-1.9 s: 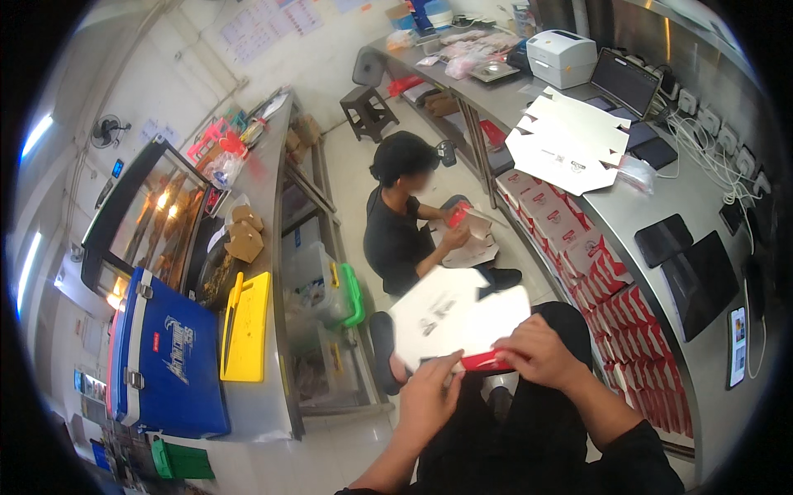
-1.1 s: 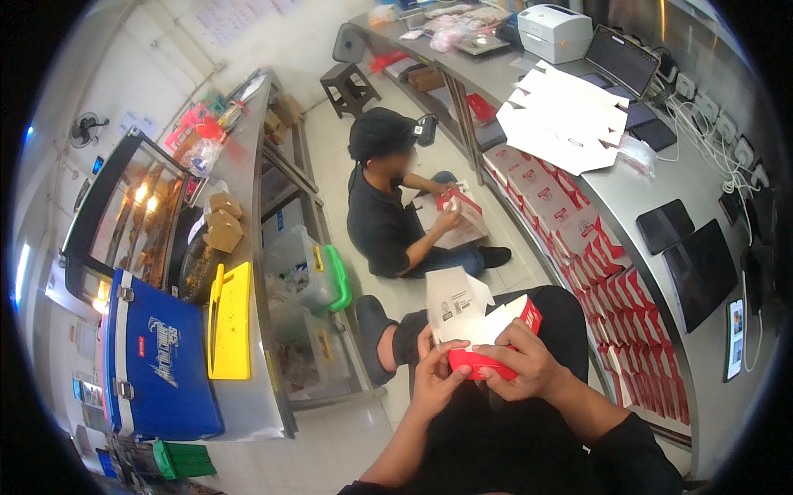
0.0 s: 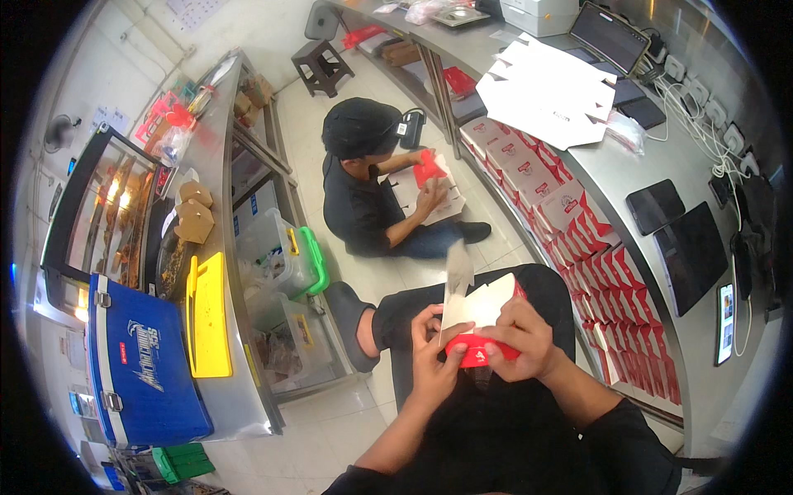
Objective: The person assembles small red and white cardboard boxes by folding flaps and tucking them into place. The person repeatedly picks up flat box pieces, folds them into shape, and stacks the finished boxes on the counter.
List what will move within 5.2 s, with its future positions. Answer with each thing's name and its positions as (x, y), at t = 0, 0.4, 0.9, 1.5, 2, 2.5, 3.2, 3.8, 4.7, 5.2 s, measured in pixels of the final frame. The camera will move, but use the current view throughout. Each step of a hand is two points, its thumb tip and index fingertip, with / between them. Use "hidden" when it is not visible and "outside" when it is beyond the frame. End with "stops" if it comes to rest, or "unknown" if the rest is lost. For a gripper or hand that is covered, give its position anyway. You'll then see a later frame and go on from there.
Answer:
red and white cardboard box: (478, 322) (479, 333) (466, 331) (447, 324) (436, 342) (427, 336) (439, 345) (451, 368) (468, 228) (556, 190)
left hand: (472, 343)/(465, 322) (476, 372)/(471, 345) (463, 355)/(442, 321) (428, 363)/(389, 341) (363, 341)/(378, 317) (357, 354)/(358, 327) (401, 378)/(381, 339) (412, 376)/(396, 344) (414, 414)/(404, 393) (331, 450)/(346, 453)
right hand: (487, 344)/(480, 330) (483, 332)/(488, 321) (476, 335)/(483, 325) (484, 345)/(488, 316) (500, 369)/(484, 312) (488, 367)/(497, 294) (494, 353)/(484, 292) (496, 362)/(484, 319) (488, 250)/(476, 221) (532, 205)/(520, 187)

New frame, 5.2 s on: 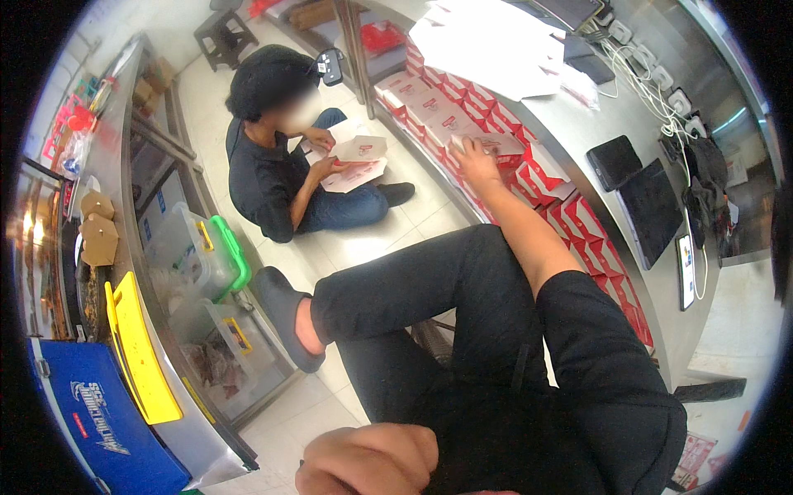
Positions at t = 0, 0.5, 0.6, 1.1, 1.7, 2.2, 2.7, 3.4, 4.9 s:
red and white cardboard box: (493, 145) (499, 147) (501, 149) (507, 156) stops
red and white cardboard box: (489, 46) (489, 46) (489, 46) (489, 46) (493, 35) (496, 28) outside (398, 326) (340, 348)
left hand: outside outside outside outside outside outside (344, 467)/(314, 386) (317, 411)/(317, 399) (347, 354)/(354, 330)
right hand: (466, 162)/(452, 142) (479, 171)/(480, 159) (471, 169)/(473, 158) (484, 79)/(495, 67) (484, 87)/(491, 76) (495, 69)/(495, 64) (574, 56)/(573, 18) (438, 277)/(471, 168) (407, 376)/(377, 346)

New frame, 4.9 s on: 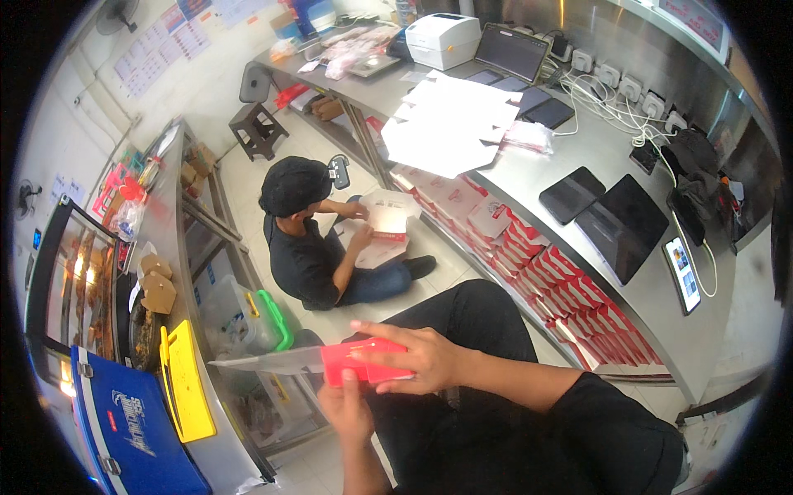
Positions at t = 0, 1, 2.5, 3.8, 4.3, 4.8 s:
red and white cardboard box: (332, 361) (349, 362) (386, 369) (386, 331) (381, 336) (364, 336)
left hand: (342, 371)/(350, 357) (348, 372)/(361, 358) (427, 387)/(407, 358) (393, 382)/(394, 376) (396, 380)/(397, 374) (392, 376)/(393, 371)
right hand: (385, 390)/(357, 360) (386, 390)/(362, 365) (411, 316)/(410, 301) (413, 396)/(407, 387) (406, 379)/(404, 370) (409, 378)/(401, 372)

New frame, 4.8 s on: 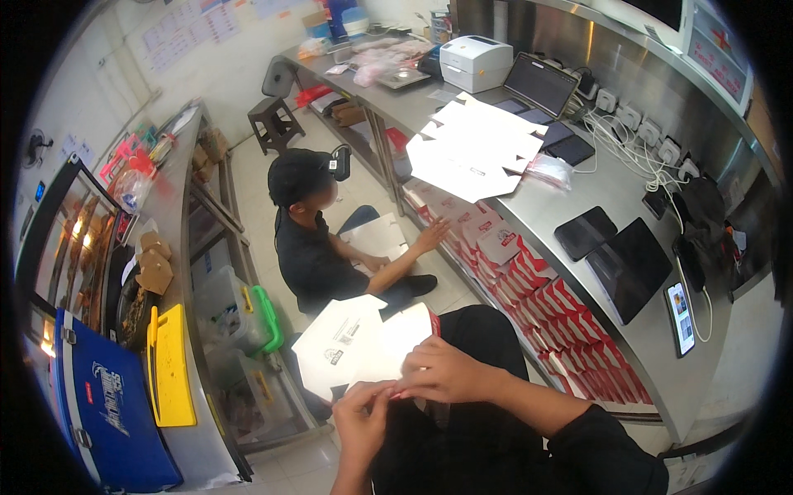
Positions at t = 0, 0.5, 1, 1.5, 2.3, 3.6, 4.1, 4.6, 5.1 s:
red and white cardboard box: (369, 349) (380, 352) (398, 353) (399, 360) (423, 373) (368, 364) (380, 368) (361, 363) (368, 366)
left hand: (390, 391)/(391, 386) (374, 397)/(365, 389) (395, 380)/(385, 366) (401, 384)/(392, 376) (418, 420)/(419, 386) (292, 393)/(302, 368) (308, 389)/(321, 371) (304, 405)/(302, 373) (315, 401)/(303, 376)
right hand: (408, 395)/(400, 388) (422, 365)/(416, 351) (426, 373)/(418, 358) (422, 387)/(410, 372) (427, 363)/(426, 356) (461, 315)/(442, 313) (426, 360)/(440, 321) (411, 391)/(410, 324) (425, 378)/(418, 317)

